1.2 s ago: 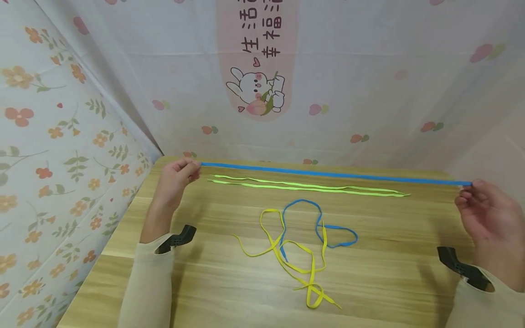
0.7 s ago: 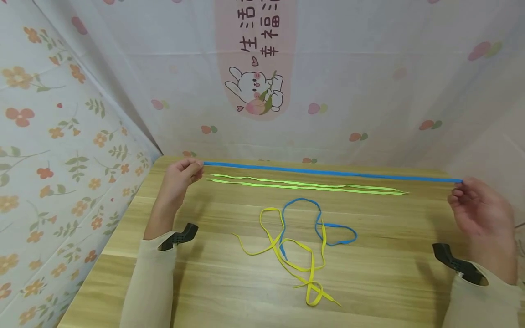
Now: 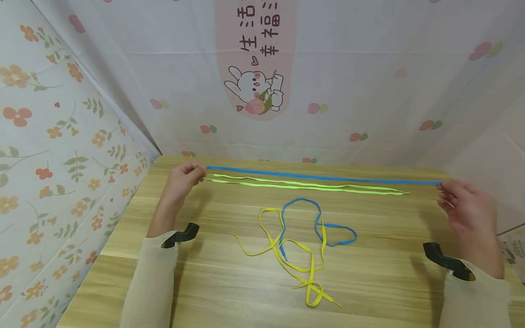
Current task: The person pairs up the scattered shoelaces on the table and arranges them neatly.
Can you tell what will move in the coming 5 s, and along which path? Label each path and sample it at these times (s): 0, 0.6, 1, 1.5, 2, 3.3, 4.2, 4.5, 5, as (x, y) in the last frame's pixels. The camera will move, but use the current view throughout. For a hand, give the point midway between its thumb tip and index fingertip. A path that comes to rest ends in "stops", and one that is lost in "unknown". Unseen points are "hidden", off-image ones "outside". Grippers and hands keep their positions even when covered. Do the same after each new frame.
blue shoelace: (320, 178) (316, 181) (314, 183) (310, 189) (309, 192) (306, 194) stops
left hand: (207, 170) (210, 172) (212, 173) (214, 177) (214, 182) (214, 186) (210, 186) (210, 185) (218, 176)
right hand: (446, 183) (432, 183) (429, 183) (417, 185) (412, 188) (406, 195) (405, 197) (406, 198) (402, 185)

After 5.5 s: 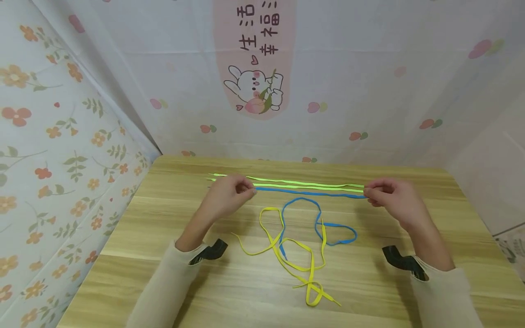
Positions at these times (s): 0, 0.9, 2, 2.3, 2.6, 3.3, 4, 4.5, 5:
blue shoelace: (319, 210) (319, 209) (318, 210) (320, 216) (314, 225) (313, 242) (323, 235) (329, 222) (333, 241)
yellow shoelace: (312, 255) (312, 255) (321, 257) (325, 256) (325, 256) (326, 257) (327, 255) (321, 254) (323, 263)
left hand: (256, 192) (284, 242) (286, 252) (278, 242) (262, 244) (226, 219) (203, 202) (177, 198) (171, 212)
right hand: (369, 190) (326, 222) (330, 231) (343, 225) (360, 230) (412, 225) (458, 216) (500, 222) unknown

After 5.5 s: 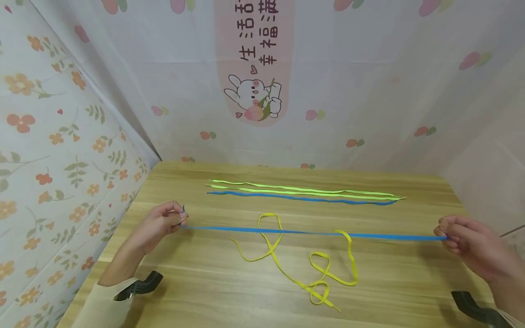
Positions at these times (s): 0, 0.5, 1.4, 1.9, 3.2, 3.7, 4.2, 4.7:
blue shoelace: (316, 233) (307, 233) (304, 235) (301, 235) (276, 240) (274, 229) (275, 221) (275, 215)
left hand: (187, 218) (198, 220) (223, 209) (228, 209) (198, 192) (172, 182) (163, 180) (159, 181)
right hand: (446, 230) (421, 233) (391, 221) (360, 229) (308, 252) (333, 247) (356, 240) (373, 236)

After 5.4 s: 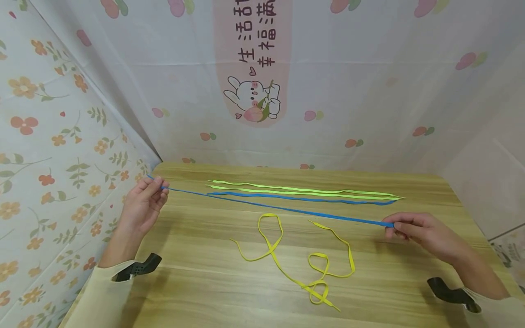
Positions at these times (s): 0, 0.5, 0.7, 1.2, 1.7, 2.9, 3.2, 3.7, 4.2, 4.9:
blue shoelace: (279, 209) (289, 198) (295, 194) (303, 199) (304, 193) (303, 208) stops
left hand: (159, 183) (165, 183) (169, 183) (180, 184) (187, 187) (208, 198) (209, 197) (211, 198) (211, 200) (200, 202)
right hand: (393, 226) (417, 211) (425, 204) (429, 199) (430, 198) (406, 208) (405, 207) (401, 207) (401, 209) (407, 210)

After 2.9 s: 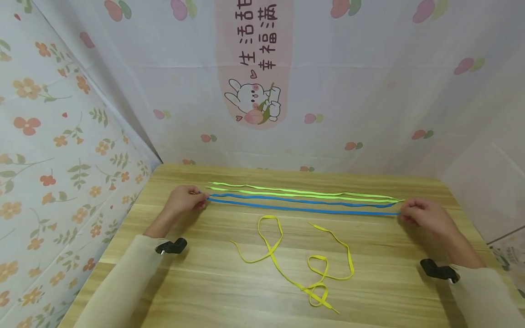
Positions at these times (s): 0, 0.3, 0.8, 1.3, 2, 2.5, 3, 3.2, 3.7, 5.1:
left hand: (208, 199) (209, 199) (211, 200) (211, 201) (200, 204) (207, 218) (226, 240) (227, 246) (235, 247) (232, 243)
right hand: (406, 211) (404, 210) (400, 210) (400, 211) (406, 213) (398, 218) (361, 225) (347, 227) (321, 230) (319, 290)

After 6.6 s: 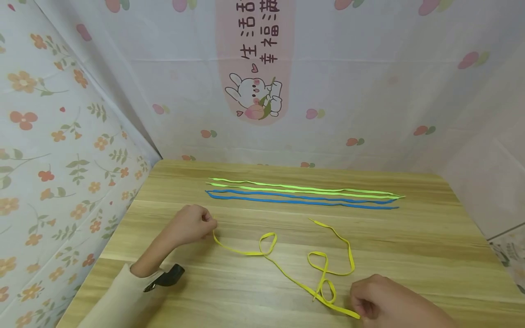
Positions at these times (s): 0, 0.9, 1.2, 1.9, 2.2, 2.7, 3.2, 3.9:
yellow shoelace: (264, 253) (285, 271) (292, 272) (303, 227) (307, 218) (310, 207) (312, 199) (314, 189)
left hand: (210, 229) (195, 224) (191, 221) (186, 207) (186, 199) (187, 192) (189, 187) (188, 177)
right hand: (371, 317) (418, 297) (431, 283) (447, 248) (448, 237) (448, 219) (448, 210) (455, 201)

